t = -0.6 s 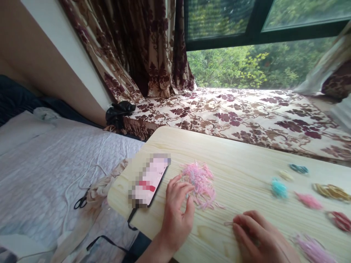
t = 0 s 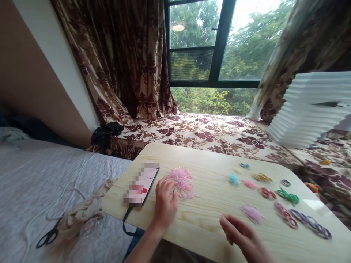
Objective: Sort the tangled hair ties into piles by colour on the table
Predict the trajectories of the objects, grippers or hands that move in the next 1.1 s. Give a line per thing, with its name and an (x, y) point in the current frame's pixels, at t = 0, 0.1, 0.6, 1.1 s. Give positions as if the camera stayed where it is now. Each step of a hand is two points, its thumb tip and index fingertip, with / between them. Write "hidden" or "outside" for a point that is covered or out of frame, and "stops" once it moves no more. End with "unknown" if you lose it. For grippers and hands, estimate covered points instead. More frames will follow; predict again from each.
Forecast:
small lilac hair tie: (222, 216) (224, 218) (266, 216) (255, 211)
right hand: (220, 214)/(221, 231) (223, 215)/(224, 233) (264, 218)/(266, 221) (256, 211)/(257, 215)

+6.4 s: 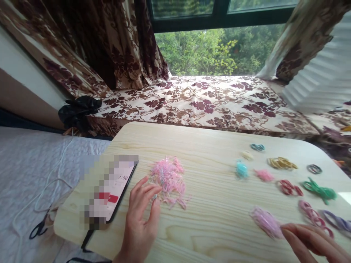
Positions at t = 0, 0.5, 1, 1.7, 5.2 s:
left hand: (155, 198)/(162, 190) (154, 197)/(161, 190) (151, 198)/(161, 190) (151, 197)/(159, 189) (150, 198)/(155, 187)

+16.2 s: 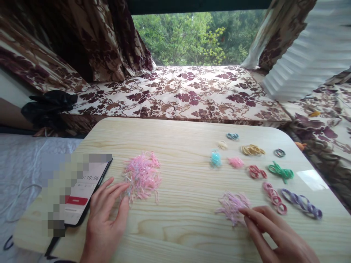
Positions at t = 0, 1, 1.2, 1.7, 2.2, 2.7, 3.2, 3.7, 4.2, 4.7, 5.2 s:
right hand: (242, 219)/(235, 210) (243, 207)/(240, 202) (250, 210)/(247, 206) (254, 213)/(249, 207) (244, 213)/(239, 200) (246, 214)/(246, 210) unknown

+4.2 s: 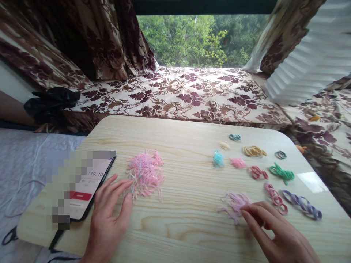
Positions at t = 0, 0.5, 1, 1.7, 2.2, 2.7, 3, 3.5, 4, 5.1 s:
small pale pink hair tie: hidden hidden hidden (233, 196) (235, 188) (237, 181) (237, 181) (240, 161) hidden hidden
right hand: (245, 212)/(243, 213) (254, 218)/(245, 207) (251, 215)/(249, 211) (235, 196)/(234, 204) (249, 199)/(249, 202) (247, 199)/(246, 200) (240, 181)/(240, 185) (243, 158)/(244, 168) (249, 197)/(245, 199) (249, 205)/(247, 205)

